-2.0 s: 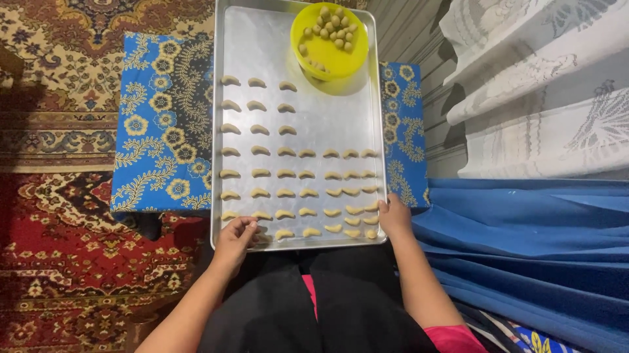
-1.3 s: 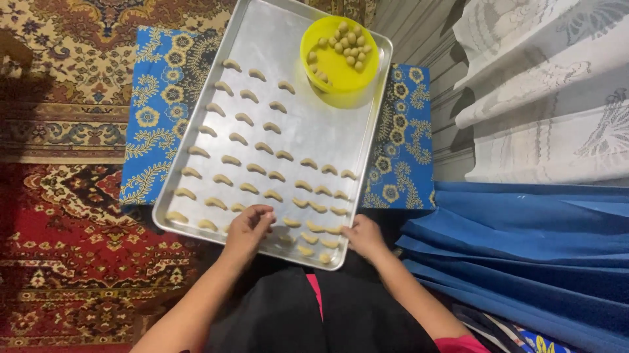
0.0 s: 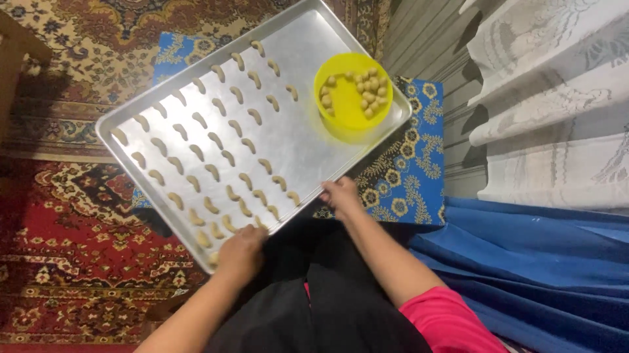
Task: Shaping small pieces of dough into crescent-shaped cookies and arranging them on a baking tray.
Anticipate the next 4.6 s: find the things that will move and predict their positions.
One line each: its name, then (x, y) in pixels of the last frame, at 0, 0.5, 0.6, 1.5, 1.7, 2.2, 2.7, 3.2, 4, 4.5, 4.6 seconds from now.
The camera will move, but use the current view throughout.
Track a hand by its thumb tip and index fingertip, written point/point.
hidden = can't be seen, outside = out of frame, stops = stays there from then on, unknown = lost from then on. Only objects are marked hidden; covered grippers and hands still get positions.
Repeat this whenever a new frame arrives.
metal baking tray with crescent cookies: (254, 129) (237, 136) (236, 138) (241, 130) (235, 130) (227, 126) (243, 120) (282, 119) (301, 121) (317, 133) (313, 133)
yellow plastic bowl: (353, 92) (345, 124) (345, 123) (341, 164) (330, 179) (329, 182) (329, 190) (288, 184) (287, 185) (286, 197) (285, 195)
bunch of small dough balls: (367, 90) (362, 126) (362, 125) (358, 175) (347, 192) (344, 196) (342, 207) (287, 209) (278, 212) (275, 221) (272, 220)
left hand: (254, 247)/(260, 240) (284, 230)/(283, 212) (296, 223)/(296, 209) (267, 214)/(274, 217) (239, 219)/(246, 214) (281, 226)/(280, 234) (271, 225)/(268, 231) (229, 183)/(214, 172) (235, 224)/(219, 195) (225, 225)/(214, 197) (229, 217)/(218, 197)
right hand: (325, 184)/(329, 183) (377, 168)/(379, 166) (390, 156)/(401, 150) (379, 213)/(383, 207) (358, 236)/(363, 232) (365, 146)/(381, 142) (379, 166)/(387, 164) (340, 214)/(346, 222) (338, 234)/(342, 233) (326, 223)/(332, 220) (317, 217)/(324, 209)

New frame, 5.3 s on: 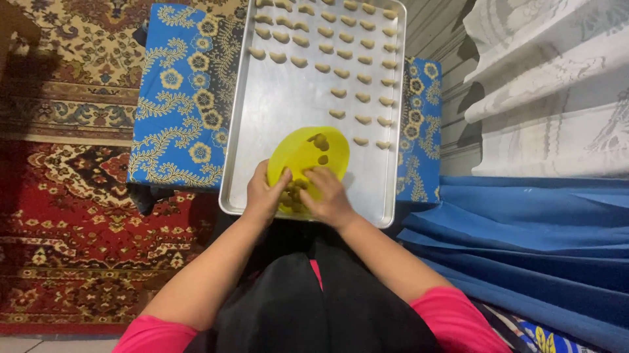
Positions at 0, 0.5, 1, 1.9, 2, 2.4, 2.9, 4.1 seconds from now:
yellow plastic bowl: (308, 167) (288, 150) (294, 155) (294, 153) (291, 150) (266, 142) (311, 163) (393, 147)
bunch of small dough balls: (294, 191) (289, 176) (297, 193) (295, 203) (295, 204) (313, 190) stops
left hand: (287, 167)/(276, 162) (277, 160)/(257, 145) (288, 177)/(265, 154) (286, 177)/(265, 151) (275, 168)/(257, 149) (237, 153)/(228, 143) (288, 192)/(274, 159) (258, 155)/(237, 145)
right hand: (301, 190)/(304, 173) (287, 208)/(293, 197) (296, 160)/(304, 153) (276, 183)/(283, 173) (275, 189)/(282, 180) (301, 202)/(302, 190) (324, 175)/(336, 162) (408, 174)/(410, 172)

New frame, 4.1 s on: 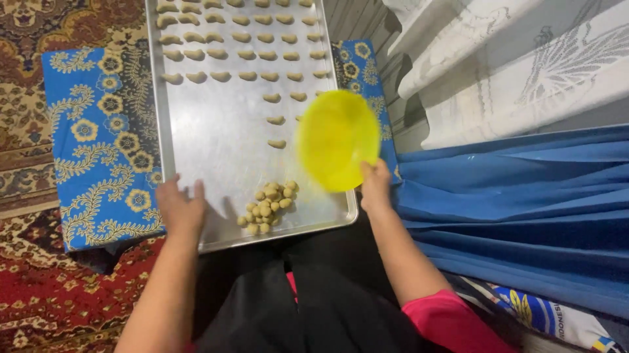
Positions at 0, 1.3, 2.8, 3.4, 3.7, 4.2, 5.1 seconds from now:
yellow plastic bowl: (339, 140) (380, 126) stops
left hand: (203, 183)/(180, 178) (179, 216)/(167, 210) (224, 203)/(262, 194) (215, 192)/(241, 173) (212, 197)/(244, 190) (225, 203)/(257, 193) (216, 200)/(247, 190)
right hand: (365, 161)/(367, 158) (304, 194)/(288, 186) (231, 208)/(250, 167) (207, 242)/(205, 196) (211, 273)/(214, 209) (218, 205)/(245, 158) (206, 273)/(217, 205)

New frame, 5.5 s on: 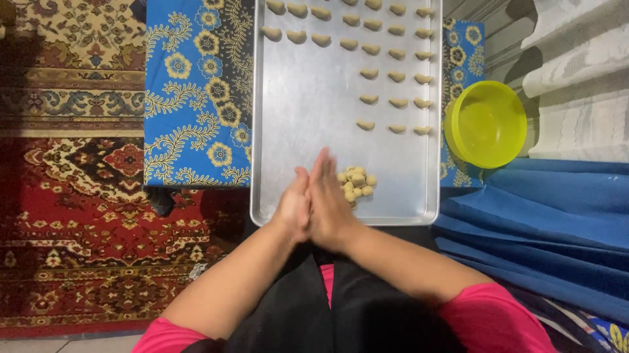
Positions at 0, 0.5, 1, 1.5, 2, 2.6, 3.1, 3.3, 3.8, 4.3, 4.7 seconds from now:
left hand: (296, 160)/(325, 156) (311, 177)/(343, 179) (319, 194)/(319, 154) (284, 166)/(321, 152) (286, 172)/(333, 166) (277, 191)/(314, 157) (280, 169)/(324, 152) (287, 168)/(337, 166) (287, 164)/(321, 150) (281, 172)/(326, 157) (282, 168)/(315, 159)
right hand: (289, 218)/(320, 161) (308, 175)/(343, 127) (295, 204)/(330, 146) (284, 230)/(316, 161) (317, 172)/(343, 131) (289, 207)/(325, 147) (294, 219)/(320, 159) (288, 198)/(334, 134) (278, 227)/(313, 159) (286, 254)/(309, 171) (288, 263)/(304, 173)

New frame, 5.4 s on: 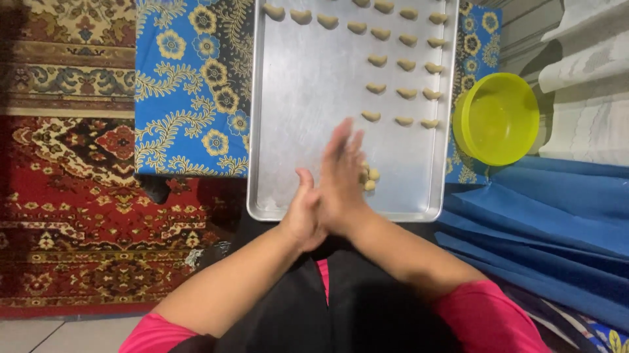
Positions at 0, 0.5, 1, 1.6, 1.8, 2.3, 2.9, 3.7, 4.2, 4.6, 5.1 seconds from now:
small dough ball: hidden hidden hidden hidden hidden (323, 210) (348, 157) (362, 138) (336, 165) (312, 187) (367, 111)
left hand: (292, 174)/(343, 171) (287, 262)/(302, 162) (286, 152)/(324, 150) (292, 165)/(346, 165) (285, 151)/(332, 147) (271, 157)/(313, 163) (303, 161)/(315, 158) (300, 162)/(313, 161) (299, 150)/(303, 148) (288, 148)/(313, 152) (304, 150)/(318, 157)
right hand: (295, 207)/(343, 129) (285, 213)/(331, 147) (288, 247)/(304, 175) (306, 189)/(347, 125) (298, 212)/(319, 143) (320, 207)/(313, 195) (349, 157)/(349, 150) (355, 146)/(363, 133) (329, 178)/(336, 164) (304, 192)/(304, 185) (363, 122)/(369, 111)

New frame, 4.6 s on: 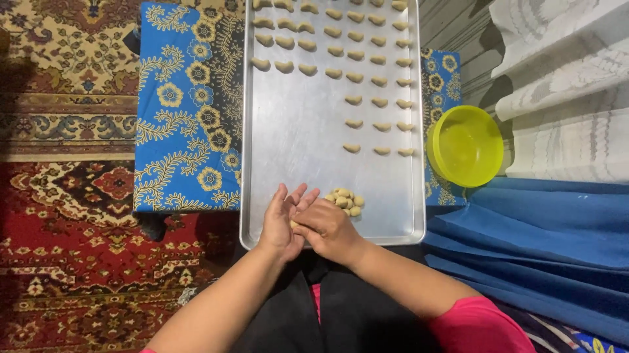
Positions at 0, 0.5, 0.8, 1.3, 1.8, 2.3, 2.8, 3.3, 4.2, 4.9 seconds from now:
small dough ball: (296, 225) (346, 149) (334, 144) (333, 150) stops
small dough ball: hidden hidden hidden (341, 195) (301, 228) hidden hidden hidden hidden hidden
left hand: (275, 186)/(300, 186) (290, 187)/(305, 191) (290, 190)/(306, 193) (287, 188)/(293, 186) (292, 190)/(309, 192) (281, 190)/(324, 204) (260, 184)/(306, 175) (310, 199)/(356, 196) (339, 204)/(365, 221) (326, 200)/(355, 212)
right hand: (291, 226)/(291, 220) (345, 157)/(350, 147) (334, 150)/(336, 141) (342, 212)/(335, 200) (297, 231)/(302, 221) (288, 219)/(295, 174) (278, 269)/(300, 193) (303, 235)/(350, 171) (344, 206)/(378, 168) (342, 208)/(374, 172)

